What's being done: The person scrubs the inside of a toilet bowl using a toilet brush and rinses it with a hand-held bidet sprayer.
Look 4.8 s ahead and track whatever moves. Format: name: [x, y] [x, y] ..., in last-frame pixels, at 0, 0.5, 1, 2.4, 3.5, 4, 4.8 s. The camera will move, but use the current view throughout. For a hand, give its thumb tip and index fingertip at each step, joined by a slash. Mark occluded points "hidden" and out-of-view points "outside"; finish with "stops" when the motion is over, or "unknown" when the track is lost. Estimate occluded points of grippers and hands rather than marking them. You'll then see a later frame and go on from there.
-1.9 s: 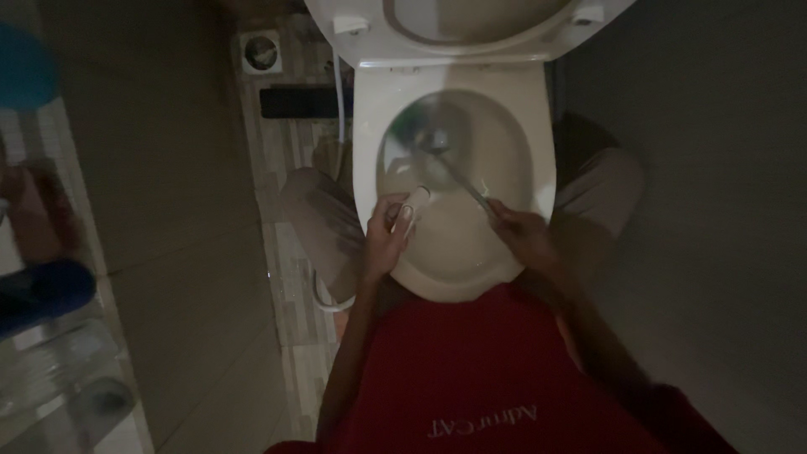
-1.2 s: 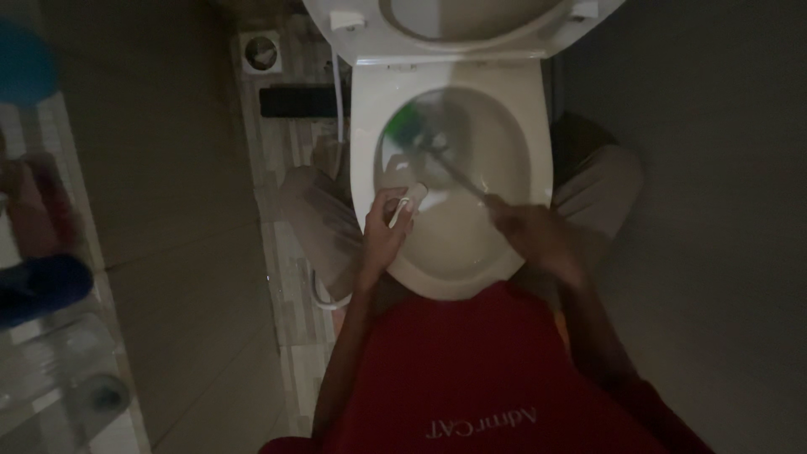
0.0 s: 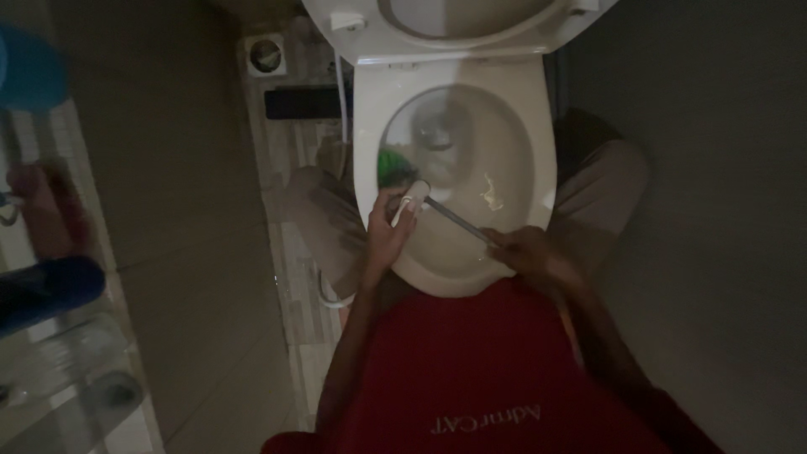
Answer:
toilet brush with green bristles: [435, 204] [440, 204] [433, 208] [444, 156] [470, 151] [499, 194] [489, 184]
right hand: [490, 246]/[487, 236] [488, 239]/[487, 237] [475, 247]/[471, 230] [478, 220]/[477, 200] [509, 219]/[504, 196] [580, 220]/[584, 216] [563, 184]/[545, 214]

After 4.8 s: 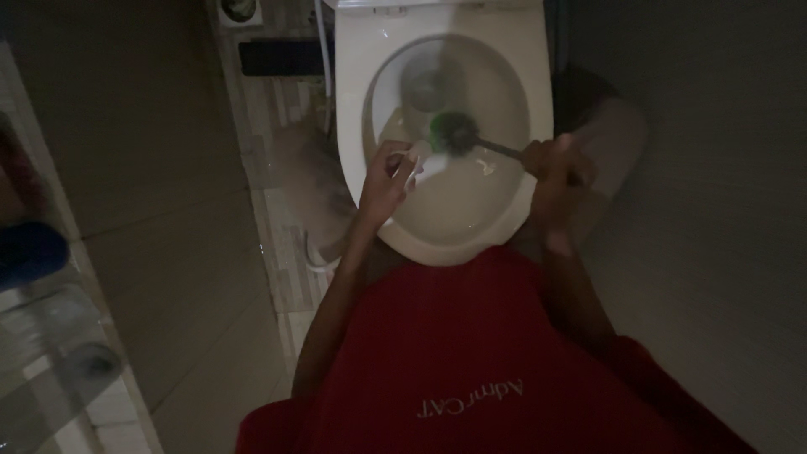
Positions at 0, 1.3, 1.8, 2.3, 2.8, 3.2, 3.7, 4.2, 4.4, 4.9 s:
toilet brush with green bristles: [484, 144] [505, 172] [506, 165] [514, 172] [496, 165] [514, 163] [496, 155] [476, 165] [516, 171] [512, 127]
white hand-held bidet sprayer: [414, 159] [429, 155] [427, 159] [427, 160] [429, 159] [430, 156] [426, 153] [427, 152] [430, 146] [424, 155]
left hand: [413, 158]/[411, 151] [437, 148]/[429, 119] [436, 142]/[432, 138] [427, 147]/[431, 136] [438, 148]/[433, 138] [439, 151]/[434, 139] [437, 148]/[432, 138] [433, 148]/[426, 130] [433, 144]/[426, 133] [431, 152]/[425, 136]
right hand: [565, 143]/[543, 177] [596, 177]/[579, 218] [606, 173]/[580, 200] [607, 163]/[580, 186] [553, 176]/[527, 192] [570, 174]/[552, 197] [537, 164]/[523, 180] [527, 182]/[519, 194] [570, 202]/[559, 227] [613, 121]/[583, 160]

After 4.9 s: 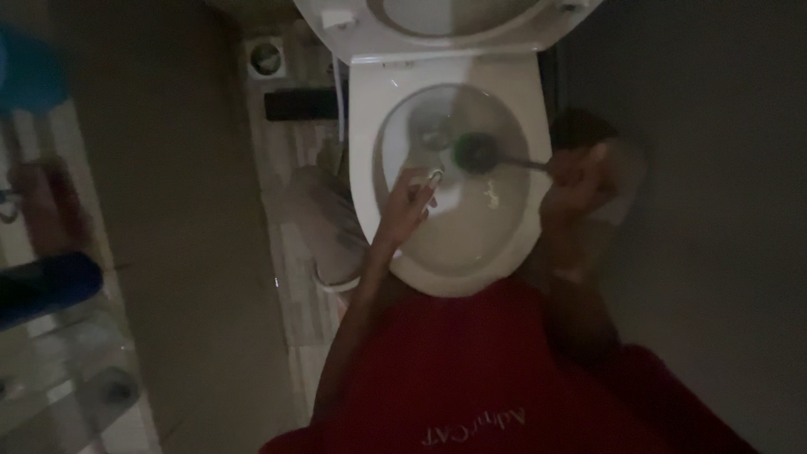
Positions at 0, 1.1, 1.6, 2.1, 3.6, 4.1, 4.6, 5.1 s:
toilet brush with green bristles: [507, 160] [529, 195] [474, 204] [463, 187] [482, 206] [490, 211] [494, 235] [501, 235]
left hand: [433, 185]/[428, 171] [425, 184]/[433, 173] [415, 185]/[425, 169] [424, 180]/[430, 169] [447, 195]/[436, 164] [441, 194]/[430, 166] [441, 191]/[432, 167] [439, 187]/[430, 164]
right hand: [600, 152]/[576, 189] [606, 200]/[590, 218] [533, 212]/[535, 241] [550, 196]/[542, 227] [520, 236]/[516, 254] [489, 239]/[503, 263] [521, 245]/[520, 275] [518, 227]/[519, 256]

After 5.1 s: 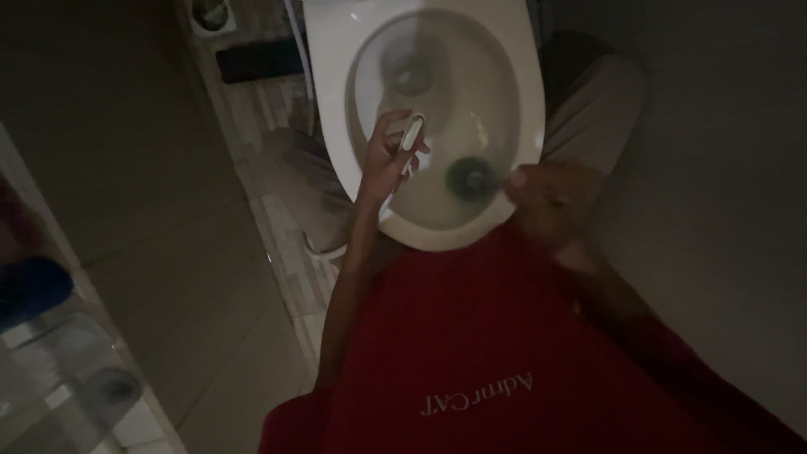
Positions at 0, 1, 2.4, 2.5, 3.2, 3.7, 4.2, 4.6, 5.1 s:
toilet brush with green bristles: [493, 185] [492, 178] [452, 156] [457, 156] [484, 159] [487, 152] [487, 158] [485, 190] [492, 181]
right hand: [511, 174]/[515, 205] [525, 156]/[525, 191] [491, 150]/[501, 175] [498, 145]/[503, 167] [517, 131]/[518, 154] [525, 128]/[522, 153] [537, 120]/[535, 149] [511, 145]/[514, 173] [526, 129]/[532, 161]

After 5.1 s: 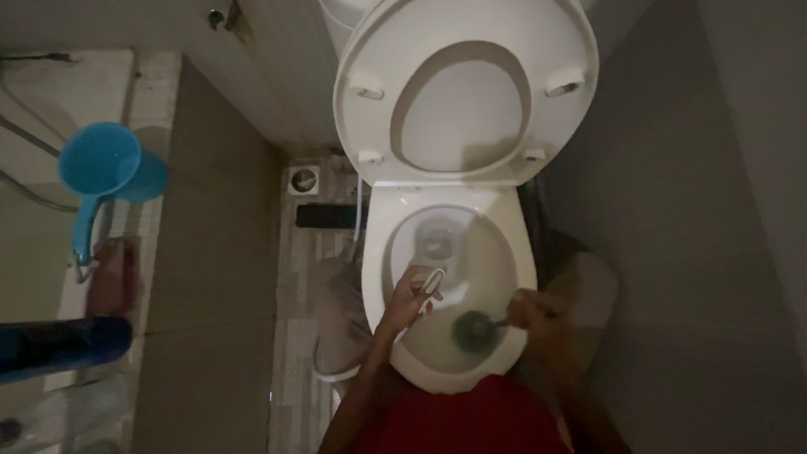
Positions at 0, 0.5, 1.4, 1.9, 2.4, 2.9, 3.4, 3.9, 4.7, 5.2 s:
toilet brush with green bristles: [494, 325] [495, 323] [484, 315] [483, 313] [476, 318] [469, 306] [471, 306] [480, 314] [477, 283] [485, 247]
right hand: [521, 290]/[526, 314] [525, 286]/[527, 313] [501, 287]/[510, 307] [511, 289]/[521, 310] [497, 308]/[512, 330] [497, 300]/[502, 321] [503, 290]/[501, 310] [502, 295]/[507, 316] [503, 258]/[509, 279] [545, 255]/[543, 278]

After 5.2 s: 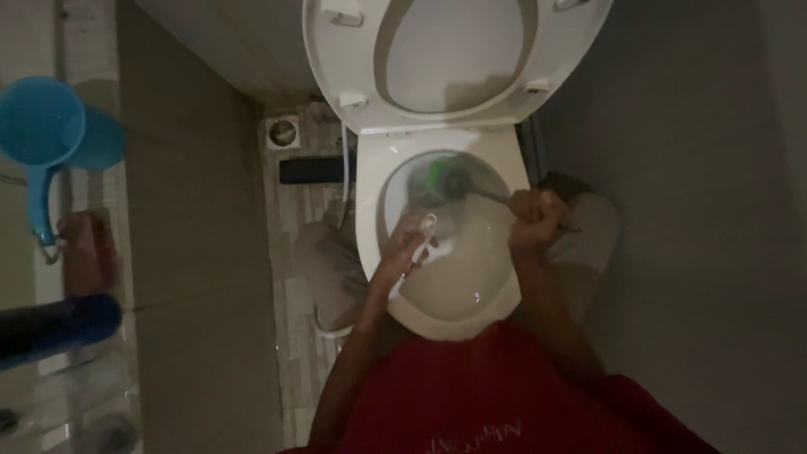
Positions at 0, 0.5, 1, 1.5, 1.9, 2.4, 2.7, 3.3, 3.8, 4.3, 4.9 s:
toilet brush with green bristles: [480, 192] [449, 204] [457, 222] [446, 211] [443, 200] [464, 238] [506, 215] [463, 248] [469, 245] [478, 270] [494, 266]
white hand-held bidet sprayer: [425, 233] [408, 213] [406, 228] [406, 226] [406, 224] [407, 232] stops
left hand: [426, 232]/[425, 221] [411, 220]/[405, 207] [413, 230]/[402, 218] [414, 233]/[403, 216] [413, 232]/[402, 215] [415, 235]/[406, 219] [416, 237]/[405, 216] [414, 238]/[405, 219] [415, 238]/[408, 220] [408, 233]/[405, 217] [406, 236]/[403, 221]
right hand: [546, 196]/[544, 221] [519, 193]/[512, 218] [526, 194]/[525, 219] [512, 183]/[513, 208] [502, 183]/[506, 204] [499, 233]/[503, 253] [529, 231]/[531, 243] [512, 226]/[524, 244] [533, 209]/[542, 231] [528, 226]/[543, 248] [535, 223]/[548, 243]

